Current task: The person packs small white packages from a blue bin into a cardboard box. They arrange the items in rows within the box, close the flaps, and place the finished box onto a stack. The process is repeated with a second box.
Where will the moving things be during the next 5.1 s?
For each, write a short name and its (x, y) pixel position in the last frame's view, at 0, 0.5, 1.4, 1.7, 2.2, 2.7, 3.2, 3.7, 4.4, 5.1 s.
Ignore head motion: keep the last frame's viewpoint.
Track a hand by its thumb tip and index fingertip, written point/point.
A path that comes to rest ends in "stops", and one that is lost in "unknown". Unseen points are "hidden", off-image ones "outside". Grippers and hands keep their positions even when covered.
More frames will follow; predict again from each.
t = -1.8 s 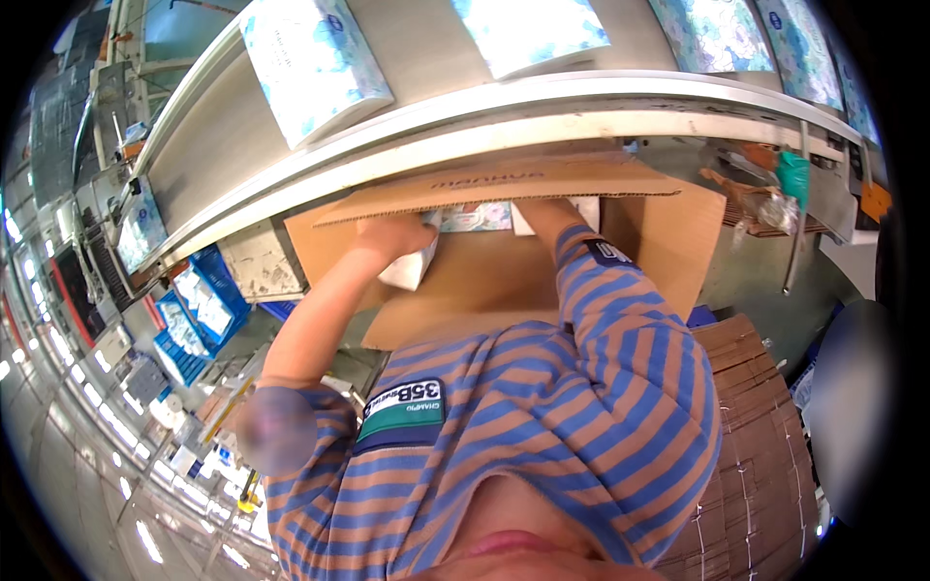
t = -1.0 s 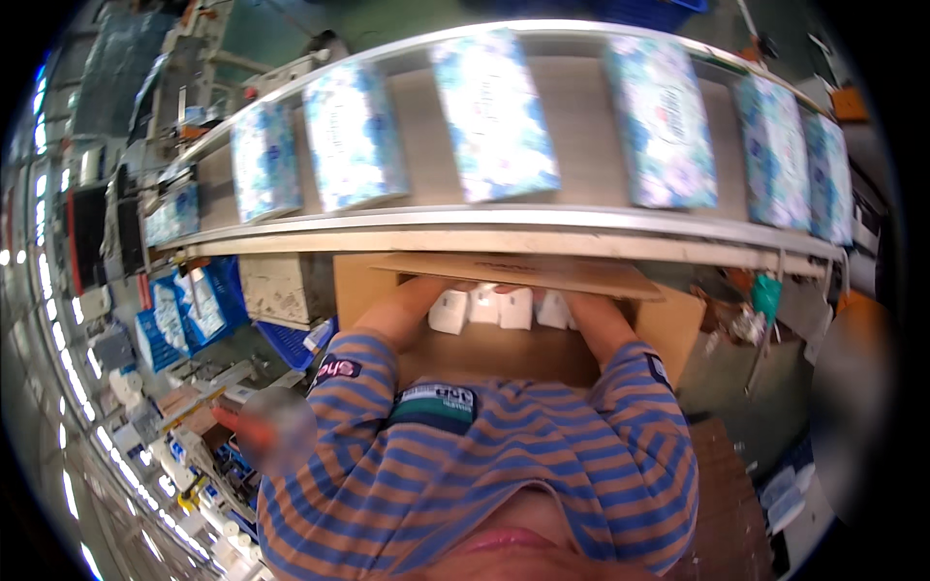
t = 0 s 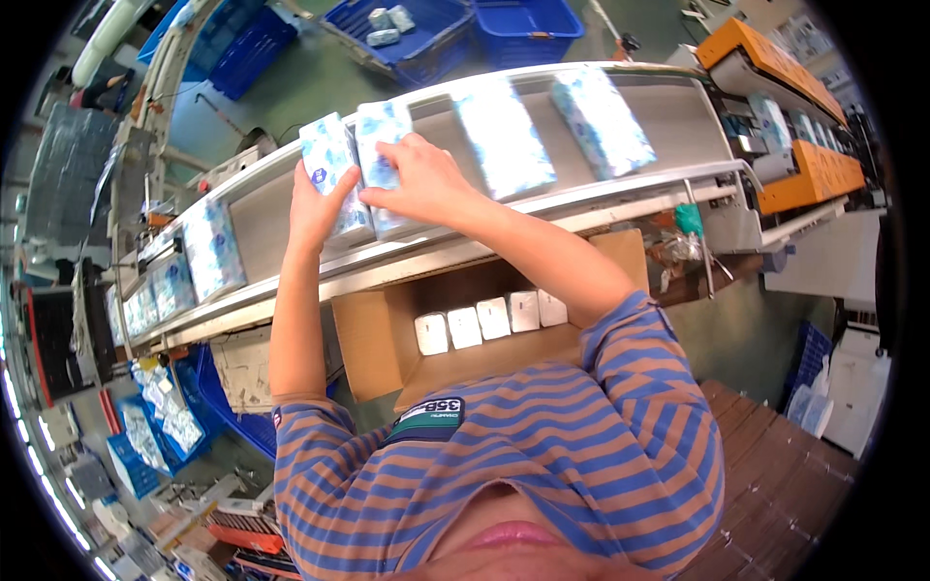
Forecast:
row of tissue packs: (363, 167) (513, 109) (498, 119) (507, 187) (475, 305) (475, 310) (473, 282) stops
row of tissue packs: hidden hidden hidden hidden hidden hidden hidden (438, 142) (543, 110) (506, 117)
left hand: (363, 171)/(324, 157) (492, 144)/(423, 98) (441, 136)/(405, 122) (392, 211)/(323, 170) (432, 320)/(389, 294) (461, 285)/(450, 275) (481, 315)/(470, 279) (405, 144)/(382, 120) (498, 120)/(444, 94) (444, 135)/(402, 109)
right hand: (375, 192)/(396, 137) (577, 122)/(611, 100) (571, 112)/(586, 71) (630, 181)/(649, 97) (521, 298)/(551, 260) (475, 277)/(481, 256) (499, 315)/(490, 296) (450, 152)/(488, 114) (592, 109)/(627, 81) (493, 121)/(517, 96)

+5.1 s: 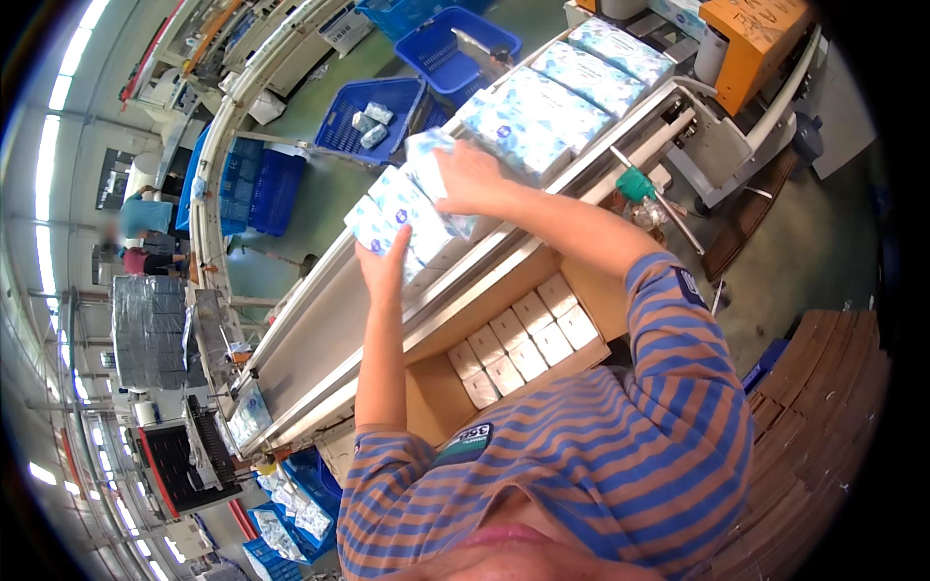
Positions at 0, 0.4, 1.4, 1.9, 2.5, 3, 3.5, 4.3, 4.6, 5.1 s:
row of tissue packs: (429, 196) (422, 211) (522, 380) (512, 379) stops
row of tissue packs: hidden hidden hidden (384, 252) (412, 219) (472, 163) (416, 214) (488, 375) (491, 370) (473, 350)
left hand: (407, 228)/(376, 219) (387, 251)/(356, 244) (484, 384)/(485, 395) (378, 281)/(336, 265) (402, 257)/(367, 247) (429, 222)/(387, 212) (376, 256)/(362, 243) (449, 370)/(441, 358) (487, 378)/(457, 338) (390, 411)/(364, 404)
right hand: (434, 198)/(446, 165) (492, 169)/(527, 129) (559, 352)/(560, 341) (421, 255)/(428, 202) (422, 192)/(438, 152) (558, 111)/(587, 96) (462, 178)/(475, 135) (544, 357)/(526, 303) (516, 334)/(521, 300) (617, 249)/(622, 220)

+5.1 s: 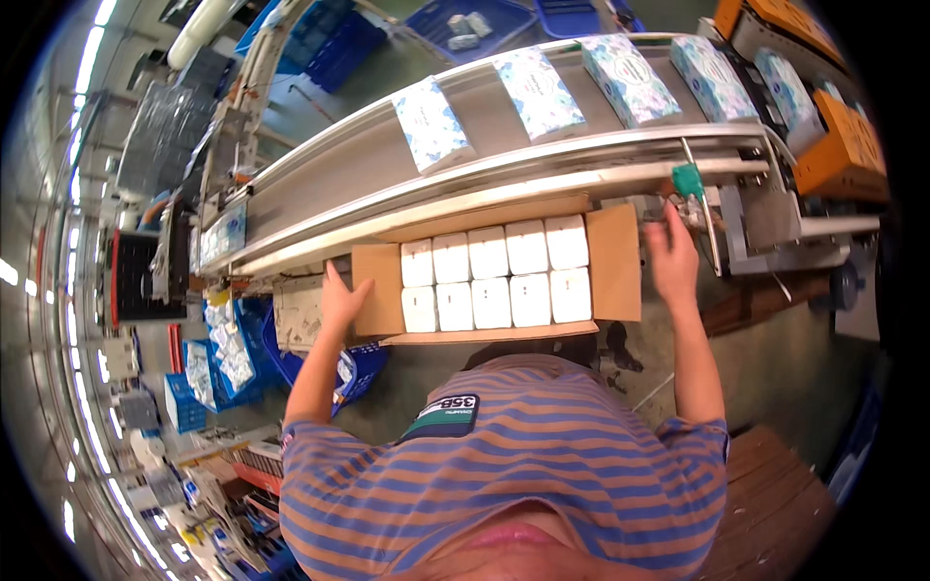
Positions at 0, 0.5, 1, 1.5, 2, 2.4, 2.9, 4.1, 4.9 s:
cardboard box: (494, 273) (495, 265) (545, 287) (603, 273) (411, 440) (343, 519) (349, 544) (301, 518) hidden
left hand: (366, 276)/(344, 260) (462, 226)/(437, 181) (442, 264)/(453, 247) (482, 289)/(502, 304) (382, 509)/(407, 500) (394, 553)/(390, 538) (360, 569)/(374, 568) (292, 532)/(294, 536) (387, 400)/(387, 390)
right hand: (653, 226)/(667, 207) (553, 250)/(582, 208) (634, 258)/(649, 259) (713, 232)/(707, 238) (381, 365)/(392, 352) (270, 509)/(271, 499) (309, 553)/(305, 550) (350, 468)/(358, 457) (486, 457)/(501, 452)

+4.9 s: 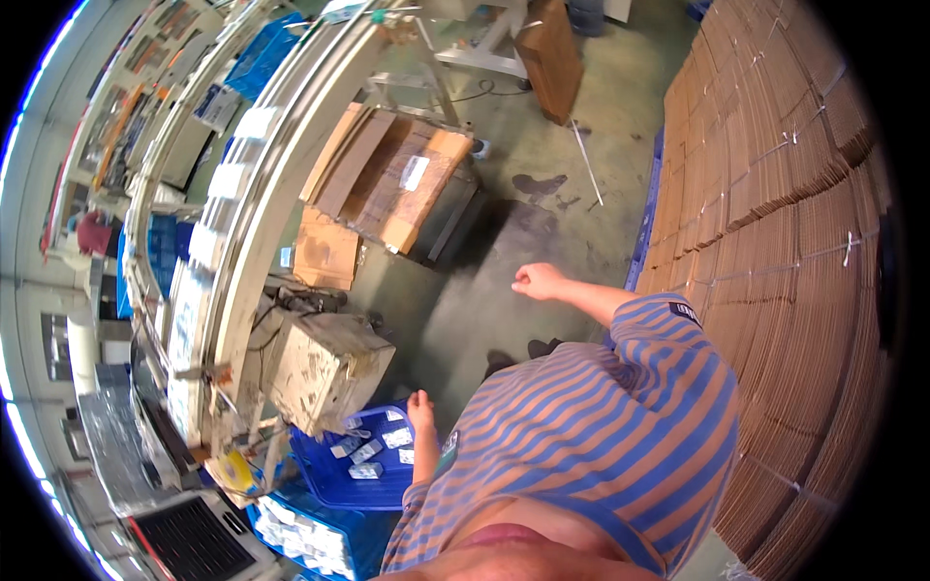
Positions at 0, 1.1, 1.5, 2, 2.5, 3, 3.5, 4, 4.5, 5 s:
cardboard box: hidden hidden (551, 48) (583, 62) (541, 6) (329, 127) (323, 153) (331, 173) (381, 132) (426, 76)
left hand: (422, 388)/(418, 389) (459, 227)/(452, 246) (477, 181)/(469, 201) (484, 201)/(472, 216) (449, 90)/(390, 66) (282, 163)/(253, 164) (313, 196)/(299, 201) (309, 180)/(291, 168) (316, 143)/(308, 144) (369, 153)/(377, 167)
right hand: (513, 289)/(519, 279) (541, 56)/(552, 61) (552, 60)/(559, 64) (600, 54)/(604, 57) outside (355, 38)/(350, 36) (356, 67)/(352, 66) (374, 150)/(363, 146) (399, 93)/(372, 74) (486, 4)/(478, 11)

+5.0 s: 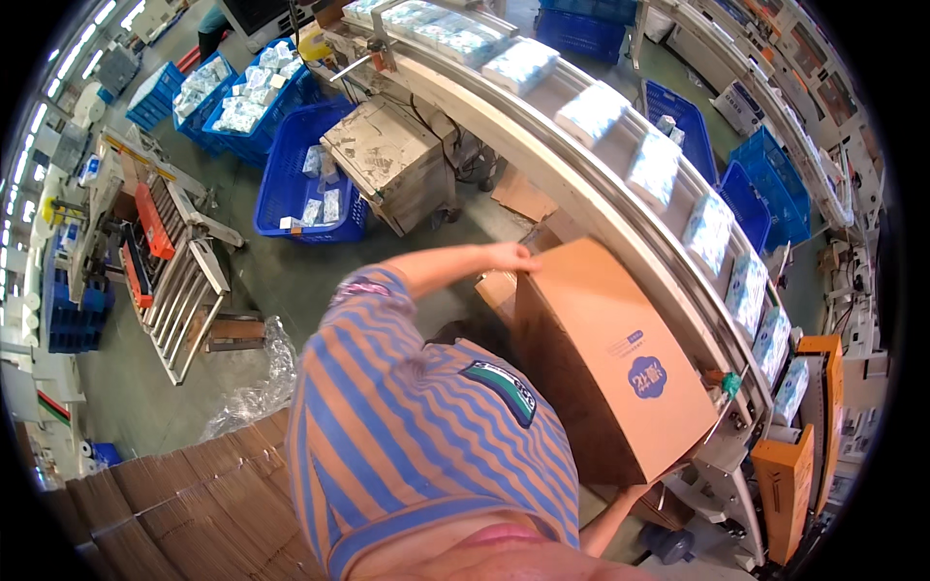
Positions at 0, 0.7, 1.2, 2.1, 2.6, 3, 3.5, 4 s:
cardboard box: (610, 363) (572, 284) (591, 315) stops
row of tissue packs: hidden hidden (695, 230) (700, 233) (730, 277) (719, 252) (690, 224) (679, 294)
left hand: (538, 269)/(525, 271) (514, 259)/(535, 235) (678, 229)/(685, 173) (697, 236)/(687, 184) (724, 261)/(720, 221) (704, 227)/(691, 191) (664, 189)/(648, 160) (640, 234)/(631, 166)
right hand: (664, 465)/(669, 450) (638, 353)/(649, 346) (721, 294)/(738, 293) (748, 281)/(765, 296) (744, 306)/(761, 324) (748, 283)/(760, 291) (715, 268)/(738, 269) (716, 341)/(754, 329)

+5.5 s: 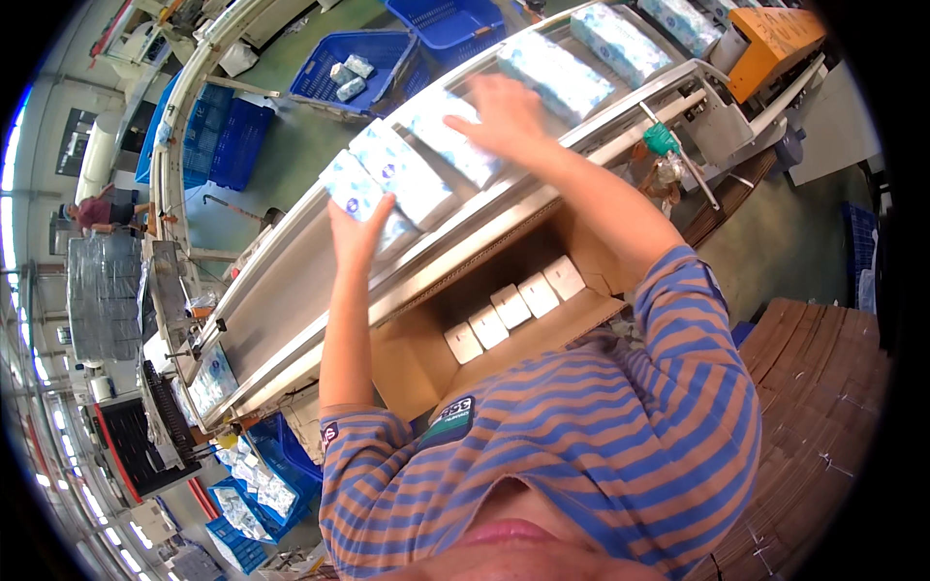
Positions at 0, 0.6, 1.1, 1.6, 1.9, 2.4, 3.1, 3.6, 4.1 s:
row of tissue packs: (407, 171) (462, 121) (418, 144) (494, 336) (496, 302) (496, 312) (491, 280) stops
row of tissue packs: hidden hidden hidden hidden hidden hidden (340, 233) (438, 124) (552, 56)
left hand: (388, 196)/(346, 187) (408, 166)/(368, 160) (353, 188)/(337, 183) (429, 377)/(388, 345) (470, 343)/(438, 318) (485, 278)/(477, 265) (362, 225)/(312, 204) (432, 155)/(388, 145) (535, 98)/(484, 72)
right hand: (430, 171)/(442, 134) (527, 77)/(558, 59) (473, 117)/(483, 58) (560, 301)/(575, 222) (541, 301)/(548, 250) (484, 277)/(477, 254) (517, 298)/(508, 272) (456, 116)/(479, 81) (604, 46)/(624, 43)

